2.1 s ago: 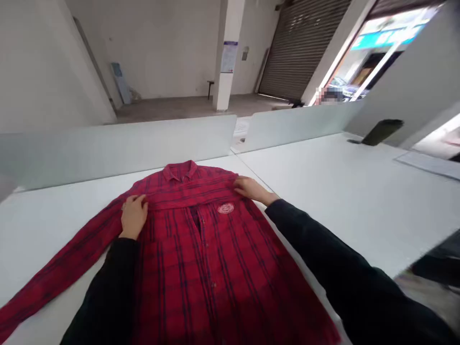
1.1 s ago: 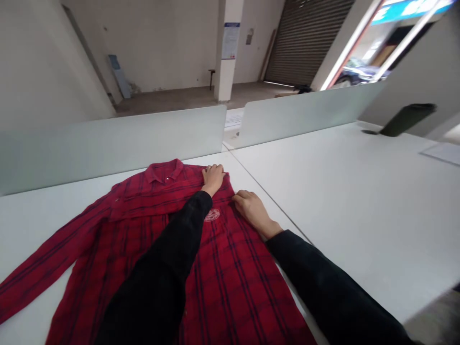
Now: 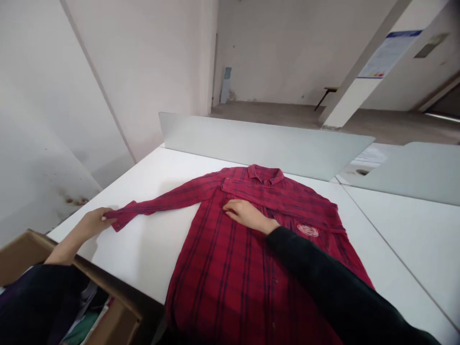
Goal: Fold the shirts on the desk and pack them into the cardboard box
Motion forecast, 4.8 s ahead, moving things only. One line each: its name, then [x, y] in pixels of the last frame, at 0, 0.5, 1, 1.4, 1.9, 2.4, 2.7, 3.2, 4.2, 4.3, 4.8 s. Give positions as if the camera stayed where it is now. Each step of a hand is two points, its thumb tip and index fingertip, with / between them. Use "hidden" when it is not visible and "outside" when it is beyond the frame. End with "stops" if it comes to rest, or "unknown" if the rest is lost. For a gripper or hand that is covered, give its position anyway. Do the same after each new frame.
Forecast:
red plaid shirt: [259, 244] [257, 239] [259, 243] [267, 244] [265, 243] [264, 243] [262, 243] [265, 242] [250, 231] [247, 231] [253, 235]
left hand: [115, 215]/[115, 213] [218, 118]/[226, 117] [230, 193]/[231, 171] [221, 195]/[225, 182] [222, 194]/[224, 181] [221, 193]/[223, 187] [220, 192]/[222, 187] [216, 190]/[218, 184] [213, 192]/[217, 190] [213, 192]/[217, 189] [218, 191]/[218, 190]
right hand: [228, 212]/[223, 213] [270, 171]/[253, 176] [301, 189]/[302, 191] [328, 192]/[329, 188] [327, 198]/[328, 198] [336, 194]/[333, 197] [331, 207]/[332, 209] [335, 199]/[336, 195] [230, 164]/[230, 169] [227, 165]/[227, 171] [248, 178]/[247, 176]

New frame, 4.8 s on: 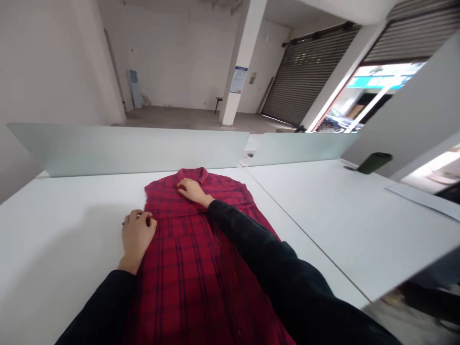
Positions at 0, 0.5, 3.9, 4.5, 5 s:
red plaid shirt: [201, 247] [210, 249] [217, 274] [233, 305] [233, 248]
left hand: [150, 218]/[151, 216] [151, 217]/[153, 216] outside outside [204, 249]/[197, 245]
right hand: [180, 189]/[178, 187] [242, 199]/[240, 202] outside outside [292, 232]/[293, 248]

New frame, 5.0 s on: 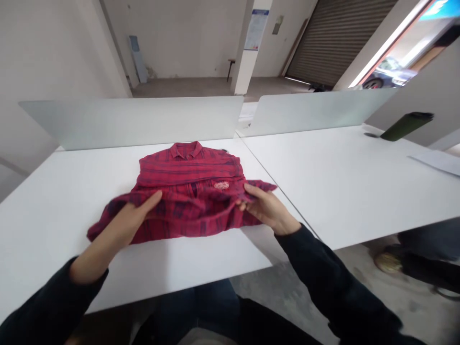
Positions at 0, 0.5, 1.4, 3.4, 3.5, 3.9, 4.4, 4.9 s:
red plaid shirt: [188, 194] [187, 180] [184, 177] [186, 181] [186, 181] [187, 183] [193, 192] [192, 193]
left hand: [162, 192]/[164, 193] [164, 146]/[169, 147] [122, 200]/[121, 202] [125, 208]/[118, 214] [127, 211]/[121, 214] [125, 203]/[116, 194] [133, 218]/[131, 214] [135, 191]/[129, 192]
right hand: [241, 183]/[241, 195] [212, 141]/[210, 141] [253, 179]/[250, 182] [262, 193]/[262, 196] [262, 194]/[262, 197] [253, 184]/[252, 182] [259, 197]/[263, 200] [247, 171]/[248, 177]

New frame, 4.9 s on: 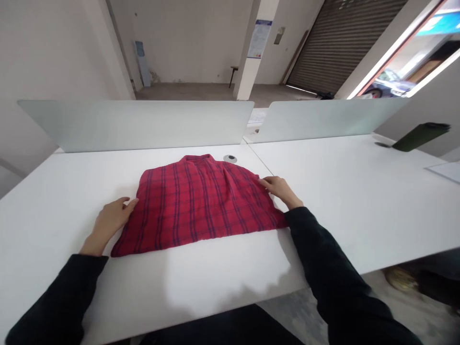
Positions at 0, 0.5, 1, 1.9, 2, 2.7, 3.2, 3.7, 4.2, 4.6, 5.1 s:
red plaid shirt: [199, 203] [199, 214] [200, 223] [200, 220] [201, 220] [195, 222] [151, 242] [154, 234] [159, 240] [159, 254] [156, 257]
left hand: [137, 200]/[130, 201] [142, 208]/[139, 199] [136, 216]/[129, 202] [223, 229]/[211, 209] [234, 251]/[222, 223] [239, 300]/[223, 262] [222, 306]/[207, 274] [220, 304]/[206, 269] [205, 329]/[199, 291] outside [102, 344]/[104, 310]
right hand: [258, 181]/[259, 187] [255, 190]/[256, 186] [258, 191]/[262, 195] [260, 198]/[253, 189] [261, 197]/[253, 188] [231, 172]/[226, 152] [112, 220]/[122, 191] [162, 231]/[156, 226] [182, 198]/[178, 199] [199, 190]/[199, 192] [195, 189]/[197, 185]

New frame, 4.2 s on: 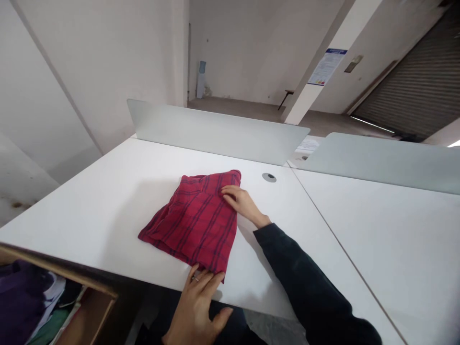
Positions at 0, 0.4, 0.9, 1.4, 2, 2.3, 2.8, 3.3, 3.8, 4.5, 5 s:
red plaid shirt: [199, 220] [195, 232] [194, 233] [182, 248] [154, 290] [133, 309] outside outside outside outside outside
left hand: [225, 306]/[225, 274] [192, 312]/[194, 299] [158, 270]/[154, 253] [162, 269]/[148, 255] [110, 306]/[109, 289] [65, 339]/[69, 315] outside unknown
right hand: [225, 194]/[220, 194] [236, 193]/[235, 196] [235, 191]/[236, 188] [221, 214]/[219, 201] [201, 236]/[190, 221] [182, 245]/[175, 231] [134, 257]/[127, 241] [17, 290]/outside [8, 303]/outside [24, 312]/outside [37, 310]/[6, 312]

